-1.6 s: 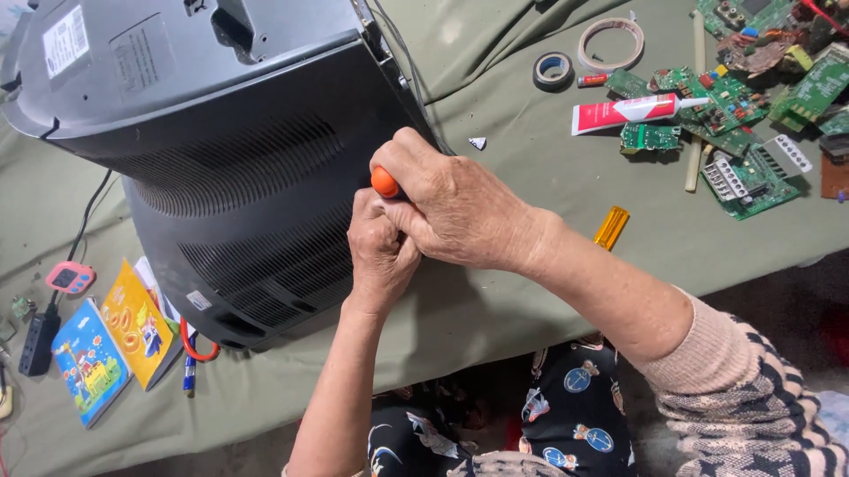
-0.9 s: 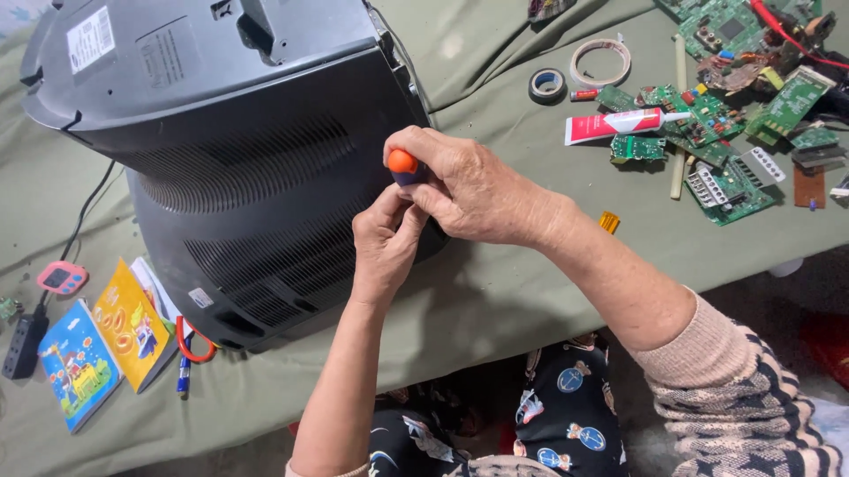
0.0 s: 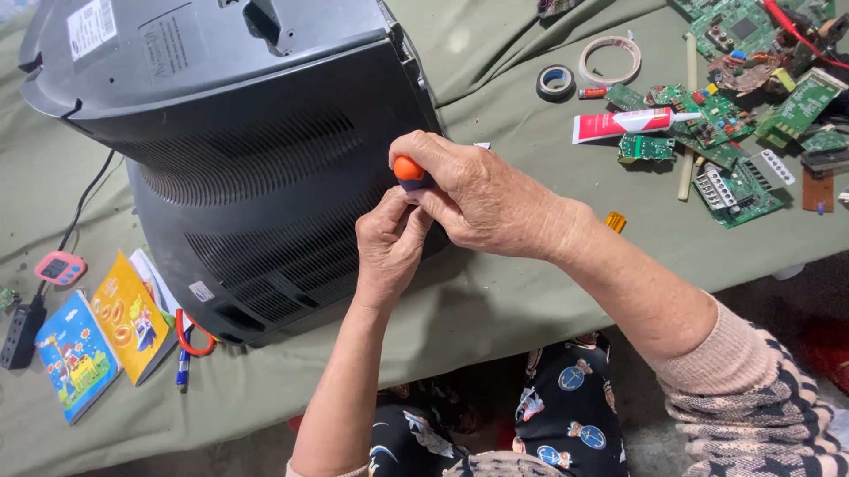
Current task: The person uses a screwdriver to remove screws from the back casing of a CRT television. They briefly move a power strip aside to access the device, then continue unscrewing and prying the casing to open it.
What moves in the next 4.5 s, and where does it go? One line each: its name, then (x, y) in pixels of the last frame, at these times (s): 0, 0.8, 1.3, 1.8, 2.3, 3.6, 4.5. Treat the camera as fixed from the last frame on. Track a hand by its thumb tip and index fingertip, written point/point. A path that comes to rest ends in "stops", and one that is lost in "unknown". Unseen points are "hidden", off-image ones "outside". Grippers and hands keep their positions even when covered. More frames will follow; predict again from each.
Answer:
orange and blue screwdriver: (411, 176) (412, 174) (407, 180) (424, 163) (433, 167) (575, 235) (538, 230)
left hand: (431, 207)/(436, 193) (434, 201)/(433, 188) (434, 199)/(428, 184) (433, 205)/(437, 197) (453, 218)/(440, 203) (499, 306)/(476, 262) (454, 272)/(441, 231)
right hand: (417, 191)/(393, 163) (399, 197)/(400, 171) (398, 197)/(382, 167) (391, 174)/(427, 154) (427, 187)/(441, 166) (585, 231)/(602, 219) (547, 242)/(567, 216)

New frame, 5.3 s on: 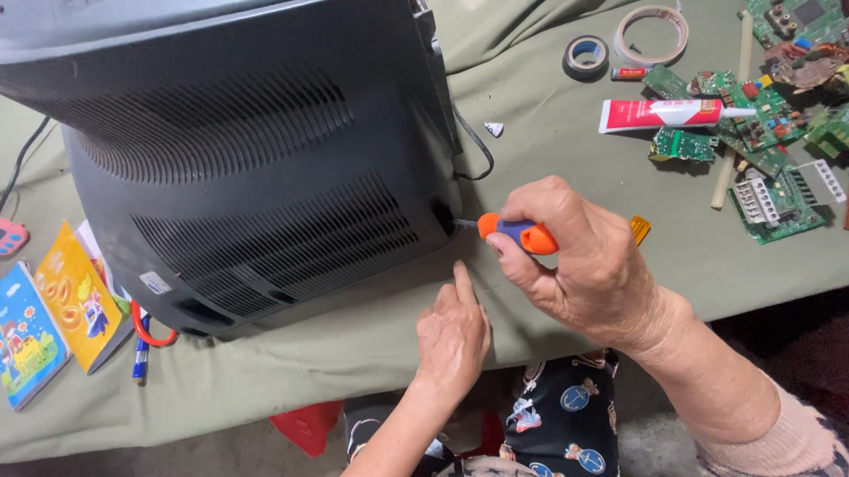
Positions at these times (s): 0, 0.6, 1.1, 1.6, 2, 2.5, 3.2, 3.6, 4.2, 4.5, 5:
orange and blue screwdriver: (505, 231) (478, 205) (467, 199) (451, 193) (430, 172) (429, 161) (412, 160) (408, 165) (411, 168) (416, 167) (404, 172)
left hand: (478, 308)/(454, 261) (426, 277)/(421, 248) (451, 227)/(455, 192) (445, 223)/(449, 189) (440, 211)/(442, 205) (434, 206)/(442, 194) (441, 208)/(438, 182) (443, 210)/(442, 191) (447, 211)/(441, 192) (450, 209)/(443, 192) (442, 214)/(436, 196)
right hand: (498, 240)/(511, 211) (469, 217)/(477, 193) (454, 211)/(462, 184) (442, 211)/(447, 178) (420, 182)/(433, 156) (409, 170)/(433, 140) (418, 182)/(423, 148) (414, 183)/(421, 146) (418, 186)/(423, 154) (421, 185)/(428, 152) (411, 187)/(417, 156)

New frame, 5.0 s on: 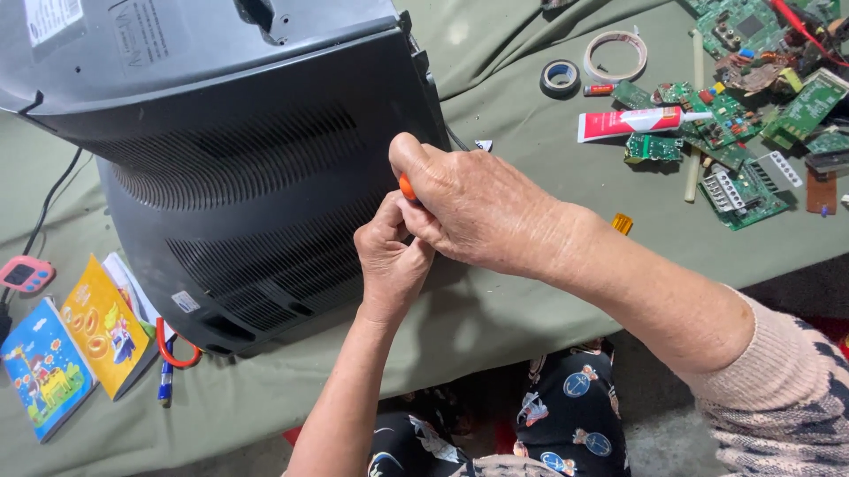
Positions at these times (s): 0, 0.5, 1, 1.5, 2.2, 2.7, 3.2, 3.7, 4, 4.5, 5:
orange and blue screwdriver: (407, 189) (388, 191) (396, 198) (403, 199) (415, 190) (407, 202) (404, 201) (409, 209) (417, 201) (439, 208) (433, 244)
left hand: (441, 225)/(436, 209) (427, 224)/(424, 211) (438, 219)/(421, 211) (437, 223)/(426, 211) (440, 220)/(435, 210) (434, 221)/(429, 211) (438, 220)/(431, 215) (441, 222)/(440, 222) (440, 217)/(445, 216) (431, 238)/(416, 222) (429, 239)/(423, 238)
right hand: (415, 201)/(420, 174) (400, 205)/(401, 173) (397, 210)/(395, 182) (401, 219)/(398, 187) (401, 207)/(411, 182) (413, 223)/(401, 188) (407, 225)/(398, 199) (416, 229)/(401, 203) (423, 227)/(400, 194) (439, 231)/(418, 205) (426, 270)/(404, 270)

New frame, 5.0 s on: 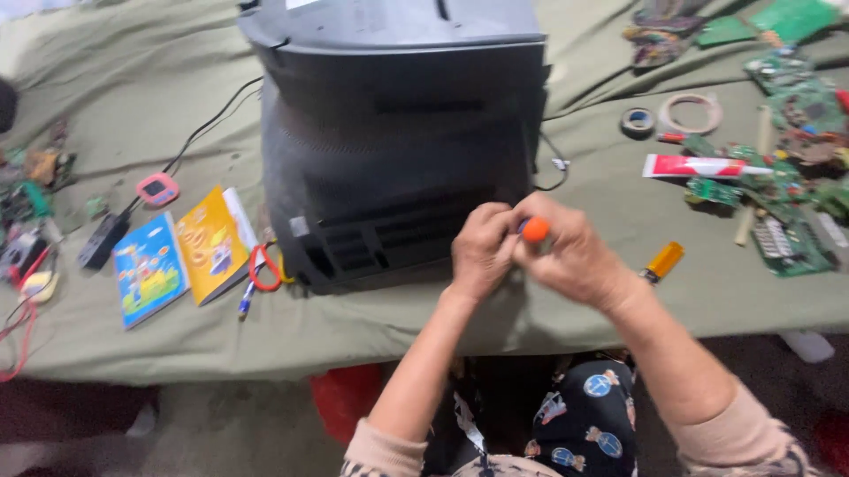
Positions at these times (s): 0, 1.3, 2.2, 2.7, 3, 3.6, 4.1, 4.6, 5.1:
orange and blue screwdriver: (529, 229) (538, 280) (545, 298) (702, 265) (669, 223) (631, 201) (623, 197) (617, 194) (615, 190)
left hand: (519, 231)/(515, 229) (377, 270)/(342, 253) (372, 280)/(340, 258) (376, 283)/(342, 261) (484, 286)/(482, 269) (526, 269)/(528, 252) stops
right hand: (525, 243)/(511, 235) (539, 289)/(543, 237) (544, 305)/(542, 255) (685, 254)/(691, 251) (698, 211)/(695, 227) (612, 191)/(618, 196) (598, 186)/(608, 190) (590, 182)/(600, 188) (588, 177)/(599, 185)

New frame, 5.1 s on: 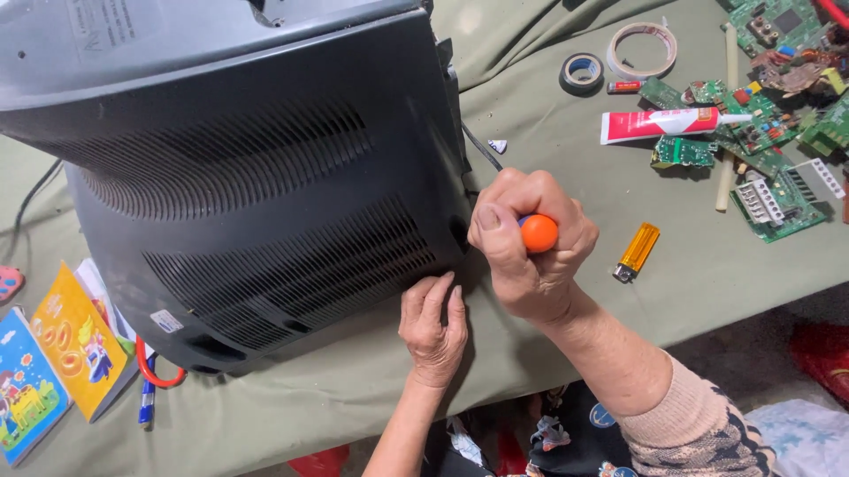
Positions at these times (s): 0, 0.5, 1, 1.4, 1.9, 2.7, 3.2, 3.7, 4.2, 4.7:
orange and blue screwdriver: (528, 229) (486, 217) (504, 211) (501, 213) (499, 219) (495, 222) (492, 223) (477, 226) (488, 213) (590, 238)
left hand: (455, 291)/(450, 274) (455, 287)/(449, 273) (454, 286)/(448, 272) (454, 286)/(449, 272) (453, 288)/(447, 273) (453, 289)/(447, 275) (452, 290)/(447, 275) (452, 289)/(447, 275) (446, 289)/(437, 272) (483, 284)/(474, 241)
right hand: (487, 213)/(504, 227) (434, 192)/(455, 227) (455, 177)/(470, 217) (453, 179)/(468, 219) (453, 187)/(466, 221) (450, 193)/(464, 227) (449, 193)/(462, 226) (433, 195)/(453, 230) (446, 182)/(462, 217) (538, 197)/(541, 236)

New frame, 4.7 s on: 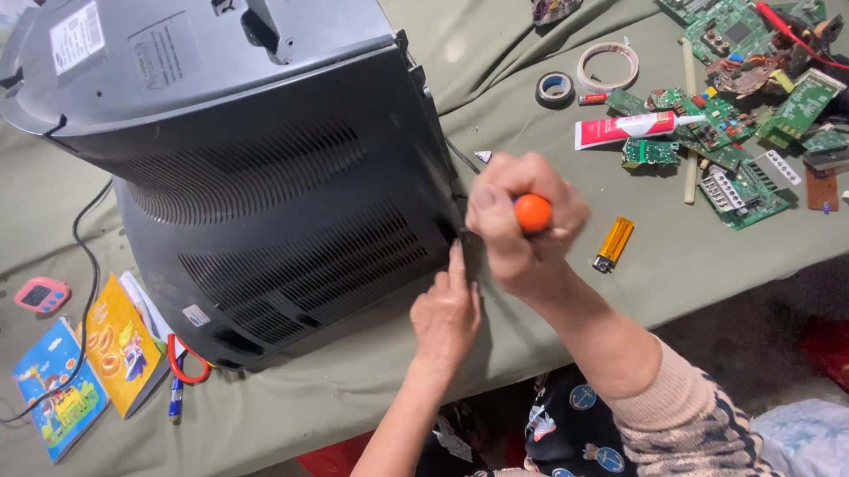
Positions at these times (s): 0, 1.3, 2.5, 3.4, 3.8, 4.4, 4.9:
orange and blue screwdriver: (525, 215) (518, 230) (471, 212) (434, 199) (434, 193) (428, 192) (416, 191)
left hand: (468, 282)/(456, 241) (473, 318)/(451, 268) (451, 301)/(440, 264) (446, 225)/(444, 244) (440, 225)/(444, 240) (438, 223)/(441, 238) (431, 222)/(436, 231)
right hand: (481, 183)/(489, 216) (482, 219)/(495, 227) (431, 191)/(446, 223) (406, 213)/(432, 198) (401, 205)/(430, 193) (396, 203)/(425, 193) (389, 209)/(419, 197)

